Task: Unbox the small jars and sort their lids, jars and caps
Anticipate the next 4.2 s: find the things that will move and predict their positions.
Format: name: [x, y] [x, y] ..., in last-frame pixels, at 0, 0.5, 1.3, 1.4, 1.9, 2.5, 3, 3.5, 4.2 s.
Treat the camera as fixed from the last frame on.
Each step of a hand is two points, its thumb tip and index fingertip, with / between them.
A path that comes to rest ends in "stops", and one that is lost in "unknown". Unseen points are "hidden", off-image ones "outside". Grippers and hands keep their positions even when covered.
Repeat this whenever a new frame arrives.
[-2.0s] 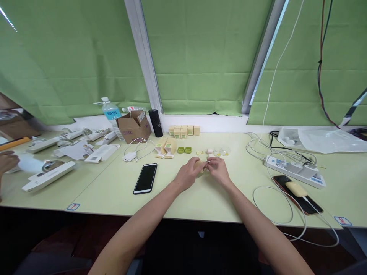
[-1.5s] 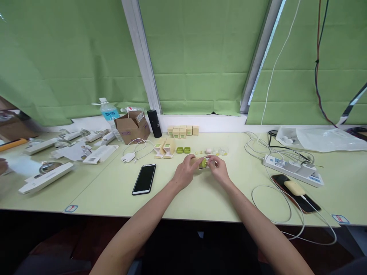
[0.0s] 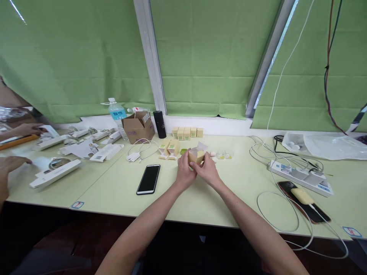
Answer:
small yellow carton: [197, 156] [201, 154] [201, 156] [201, 156] [201, 156] [202, 154] [202, 155] [205, 159] [200, 162]
left hand: [200, 164]/[190, 149] [198, 163]/[194, 152] [196, 164]/[194, 151] [196, 163]/[195, 151] [198, 163]/[196, 152] [199, 163]/[198, 155] [199, 161]/[197, 156] [199, 163]/[199, 158] [196, 159]/[195, 161]
right hand: [192, 163]/[199, 158] [207, 156]/[203, 153] [205, 158]/[203, 153] [205, 158]/[204, 153] [202, 159]/[203, 152] [204, 157]/[207, 154] [204, 157]/[201, 154] [204, 158]/[205, 155] [201, 160]/[202, 161]

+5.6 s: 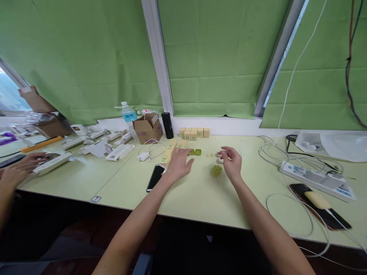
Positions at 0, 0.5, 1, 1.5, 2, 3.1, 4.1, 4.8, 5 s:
small green jar: [217, 171] [214, 170] [213, 166] [218, 160] [212, 161] [198, 153] [198, 153] [210, 157] [213, 157]
clear plastic jar lid: hidden hidden hidden hidden hidden [227, 153] [233, 146] stops
left hand: [192, 160]/[192, 153] [215, 177]/[213, 169] [215, 174]/[212, 166] [215, 176]/[212, 169] [215, 165]/[213, 157] [202, 152]/[198, 149] [202, 152]/[199, 150] [209, 163]/[209, 153] [210, 165]/[211, 152]
right hand: [222, 151]/[221, 149] [217, 167]/[216, 167] [216, 165]/[213, 165] [221, 156]/[221, 159] [217, 158]/[217, 159] [229, 157]/[227, 159] [236, 145]/[233, 145] [210, 158]/[211, 156] [217, 156]/[213, 157]

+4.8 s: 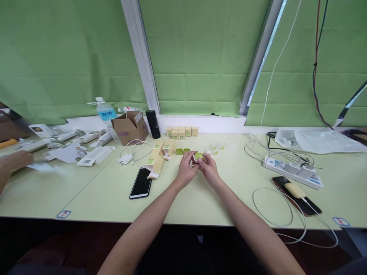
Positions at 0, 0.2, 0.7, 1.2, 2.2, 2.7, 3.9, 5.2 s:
small green jar: [198, 157] [201, 156] [194, 158] [194, 157] [195, 158] [188, 151] [194, 154] [201, 160]
white inner jar cup: hidden [201, 160] [198, 160] [198, 160] [200, 157] [208, 141] [206, 149] [206, 149]
left hand: [198, 163]/[198, 152] [199, 165]/[199, 152] [196, 164]/[194, 157] [195, 159]/[198, 155] [198, 164]/[197, 155] [188, 155]/[185, 148] [196, 159]/[192, 150] [196, 158]/[195, 166]
right hand: [199, 158]/[199, 155] [205, 155]/[201, 157] [196, 162]/[199, 156] [199, 163]/[196, 155] [201, 161]/[198, 155] [209, 142]/[206, 141] [207, 156]/[203, 154] [198, 166]/[199, 155]

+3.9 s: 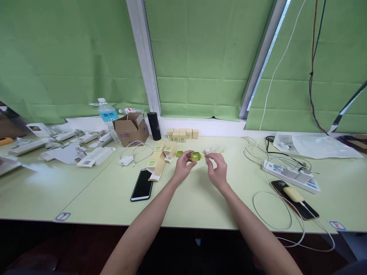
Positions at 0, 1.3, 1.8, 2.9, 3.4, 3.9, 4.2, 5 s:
small green jar: [196, 157] [202, 163] [202, 164] [200, 164] [198, 163] [200, 165] [201, 167] [181, 158]
left hand: [198, 162]/[193, 153] [197, 161]/[196, 169] [199, 161]/[196, 170] [199, 170]/[199, 161] [201, 169]/[200, 159] [200, 169]/[202, 160] [201, 171]/[205, 162] [181, 162]/[182, 155]
right hand: [208, 159]/[204, 157] [200, 169]/[201, 158] [199, 170]/[199, 159] [198, 169]/[203, 162] [200, 168]/[203, 161] [205, 165]/[201, 167] [206, 165]/[201, 167] [203, 151]/[201, 153]

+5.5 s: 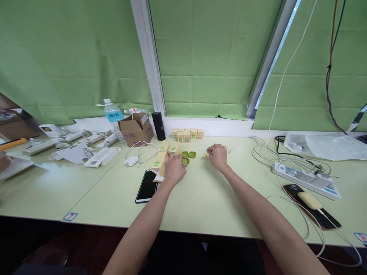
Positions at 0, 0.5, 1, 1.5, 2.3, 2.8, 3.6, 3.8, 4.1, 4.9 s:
small yellow carton: [200, 134] [200, 134] [200, 134] [200, 134] [200, 134] [200, 134] [199, 135] [200, 135] [206, 162] [208, 170]
left hand: [182, 166]/[185, 160] [182, 165]/[184, 159] [180, 164]/[184, 155] [176, 156]/[181, 153] [199, 186]/[204, 181] [200, 183]/[205, 180] [199, 181]/[204, 180] [198, 177]/[202, 176] [191, 168]/[192, 159] [208, 181]/[207, 166]
right hand: [211, 152]/[207, 154] [205, 184]/[203, 188] [205, 185]/[203, 189] [205, 186]/[201, 187] [209, 142]/[206, 138] [204, 139]/[202, 132] [201, 139]/[198, 134] [204, 140]/[201, 134] [206, 169]/[206, 156] [213, 170]/[209, 162]

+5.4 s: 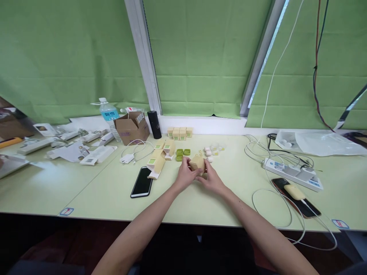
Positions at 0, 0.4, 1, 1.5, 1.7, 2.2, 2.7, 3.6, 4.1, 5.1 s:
small yellow carton: [197, 163] [207, 163] [204, 166] [200, 169] [200, 168] [206, 164] [206, 165] [206, 165] [202, 167] [211, 159]
small green jar: hidden hidden hidden hidden hidden hidden hidden [200, 164] [195, 162] [184, 158]
left hand: [202, 168]/[192, 163] [194, 162]/[193, 160] [198, 167]/[196, 160] [197, 173]/[199, 160] [191, 171]/[195, 160] [187, 167]/[197, 166] [196, 168]/[198, 165] [195, 166]/[196, 166] [197, 167]/[197, 168] [179, 153]/[176, 158]
right hand: [195, 176]/[199, 160] [212, 160]/[201, 162] [203, 173]/[202, 161] [207, 172]/[197, 164] [206, 172]/[199, 163] [205, 170]/[205, 159] [204, 170]/[205, 159] [204, 170]/[205, 159] [204, 172]/[201, 163] [210, 163]/[214, 156]

